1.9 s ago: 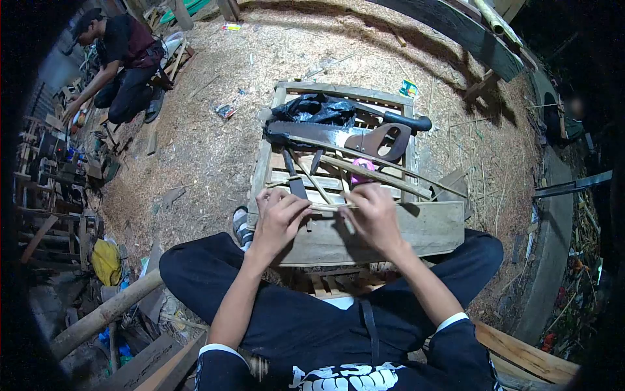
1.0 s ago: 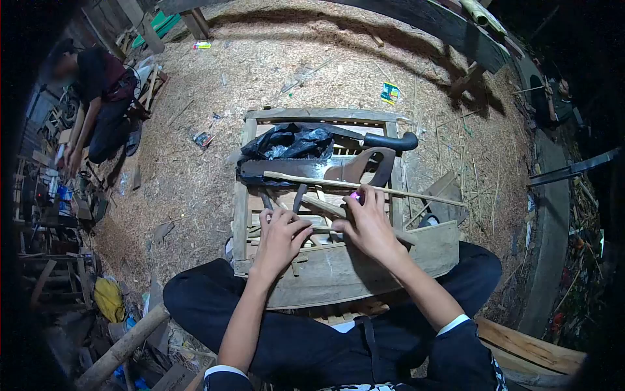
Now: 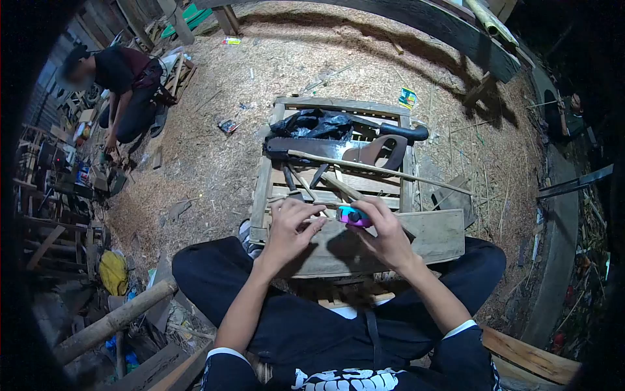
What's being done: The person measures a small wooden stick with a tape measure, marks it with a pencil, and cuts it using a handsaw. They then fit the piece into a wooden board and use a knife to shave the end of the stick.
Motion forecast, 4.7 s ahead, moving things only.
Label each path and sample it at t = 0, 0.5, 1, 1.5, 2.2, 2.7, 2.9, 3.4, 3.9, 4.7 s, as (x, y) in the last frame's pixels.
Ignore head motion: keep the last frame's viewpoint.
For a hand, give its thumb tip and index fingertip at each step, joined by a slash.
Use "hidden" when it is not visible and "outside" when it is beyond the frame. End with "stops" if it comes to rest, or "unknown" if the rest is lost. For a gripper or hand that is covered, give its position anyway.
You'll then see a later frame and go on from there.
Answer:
pink and teal tape measure: (354, 216) (351, 237) (365, 238) (367, 234) (367, 231) (367, 231) (367, 230) (366, 230) (367, 231) (401, 205)
left hand: (323, 221)/(322, 206) (304, 237)/(300, 235) (311, 239)/(306, 232) (307, 243)/(306, 226) (310, 243)/(309, 230) (310, 242)/(309, 230) (309, 243)/(309, 231) (310, 243)/(309, 231) (310, 243)/(309, 231) (322, 206)/(322, 198)
right hand: (355, 227)/(354, 201) (356, 248)/(341, 235) (368, 250)/(356, 239) (374, 245)/(360, 235) (373, 242)/(358, 232) (373, 242)/(357, 232) (372, 242)/(358, 231) (372, 242)/(358, 231) (372, 241)/(358, 232) (397, 217)/(392, 203)

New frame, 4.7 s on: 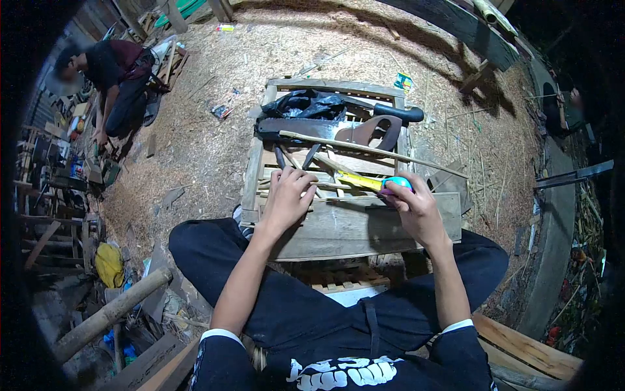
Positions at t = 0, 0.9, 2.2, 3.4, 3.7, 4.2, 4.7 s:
pink and teal tape measure: (395, 186) (381, 179) (365, 190) (352, 204) (356, 188) (343, 192) (336, 198)
left hand: (314, 186)/(314, 178) (296, 178)/(297, 169) (323, 195)/(322, 179) (330, 197)/(327, 187) (325, 189)/(324, 180) (326, 195)/(326, 176) (318, 193)/(315, 182)
right hand: (392, 197)/(386, 182) (377, 188)/(373, 167) (360, 196)/(359, 171) (356, 220)/(333, 202) (352, 195)/(356, 165) (341, 200)/(347, 173) (333, 210)/(331, 187)

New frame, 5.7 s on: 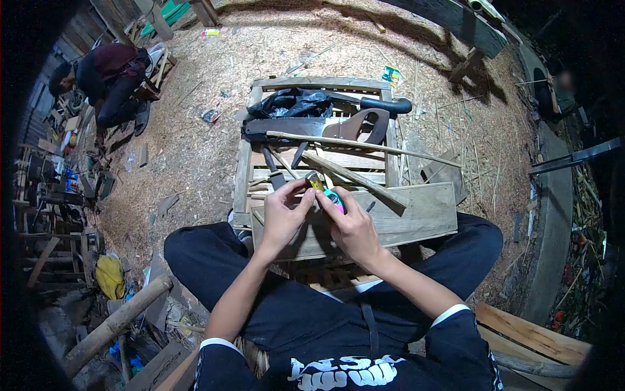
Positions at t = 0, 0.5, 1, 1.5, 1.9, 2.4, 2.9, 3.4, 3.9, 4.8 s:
pink and teal tape measure: (333, 200) (333, 199) (335, 197) (355, 180) (340, 184) (279, 172) stops
handsaw with brown handle: (320, 128) (320, 128) (320, 128) (320, 128) (320, 128) (320, 128) (320, 128) (320, 128) (333, 121) (378, 155)
small thin wooden stick: (309, 183) (310, 180) (311, 180) (300, 172) (290, 170) (278, 176) (308, 174) (318, 165) (331, 163) (333, 195)
left hand: (314, 190)/(309, 180) (309, 187)/(308, 178) (312, 183)/(313, 176) (298, 174)/(302, 170) (286, 174)/(288, 169) (280, 172)/(281, 165) (311, 172)/(310, 168) (318, 164)/(318, 160) (331, 163)/(331, 157) (326, 196)/(325, 189)
right hand: (334, 214)/(319, 188) (327, 212)/(316, 186) (328, 212)/(319, 184) (345, 192)/(344, 168) (337, 190)/(340, 156) (329, 187)/(325, 161) (350, 176)/(353, 168) (371, 127)/(375, 97) (397, 117)/(405, 104) (360, 246)/(339, 214)

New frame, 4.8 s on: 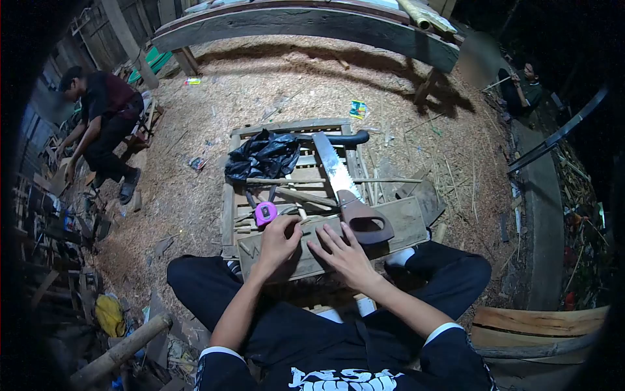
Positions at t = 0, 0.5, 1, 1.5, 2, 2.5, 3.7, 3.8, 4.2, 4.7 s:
handsaw with brown handle: (344, 190) (344, 190) (344, 190) (344, 190) (329, 179) (373, 190) (370, 225) stops
small thin wooden stick: (305, 222) (253, 235) (226, 236) (247, 236) (264, 232) (328, 222) (364, 206) stops
wide grey wooden board: (334, 244) (321, 245) (288, 234) (284, 234) stops
left hand: (298, 223)/(298, 217) (247, 237)/(246, 230) (222, 237)/(222, 233) (244, 236)/(243, 230) (260, 234)/(260, 227) (324, 223)/(324, 216) (365, 210)/(362, 205) stops
right hand: (336, 265)/(311, 237) (322, 271)/(280, 236) (271, 253)/(237, 224) (286, 262)/(257, 216) (317, 218)/(325, 187) (376, 217)/(385, 200) (382, 258)/(389, 243) (382, 258)/(389, 244) (378, 254)/(385, 243) (375, 259)/(383, 249)

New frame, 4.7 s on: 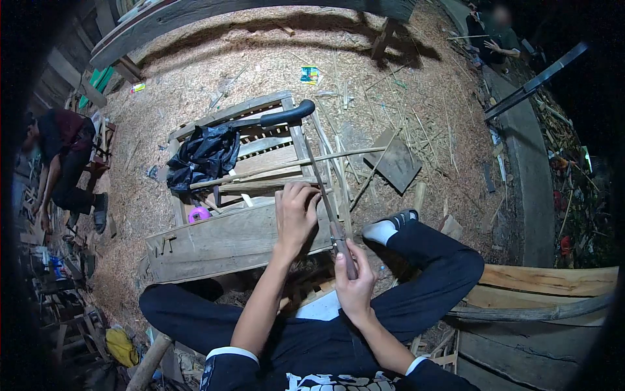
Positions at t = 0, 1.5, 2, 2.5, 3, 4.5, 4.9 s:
handsaw with brown handle: (330, 213) (333, 220) (334, 224) (336, 228) (353, 237) (358, 224) (356, 226)
small thin wooden stick: (318, 193) (318, 192) (317, 192) (316, 189) (328, 191) (333, 192) (334, 195)
left hand: (318, 195)/(316, 190) (317, 194)/(316, 192) (317, 194)/(315, 192) (315, 191)/(314, 189) (326, 194)/(324, 188) (330, 194)/(327, 189) (334, 197)/(328, 193)
right hand: (338, 254)/(347, 239) (345, 256)/(352, 242) (344, 257)/(350, 244) (352, 264)/(357, 252) (367, 274)/(371, 262) (373, 261)/(376, 249) (371, 257)/(371, 246)

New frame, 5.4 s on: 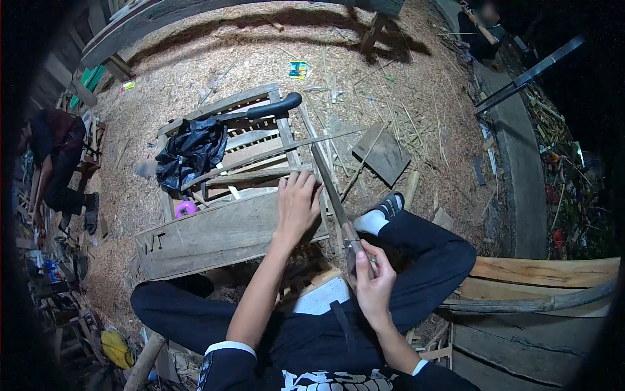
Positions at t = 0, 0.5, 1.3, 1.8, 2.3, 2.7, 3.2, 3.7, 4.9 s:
handsaw with brown handle: (342, 216) (340, 210) (342, 218) (343, 220) (347, 228) (339, 218) (339, 217) (345, 226) (340, 218)

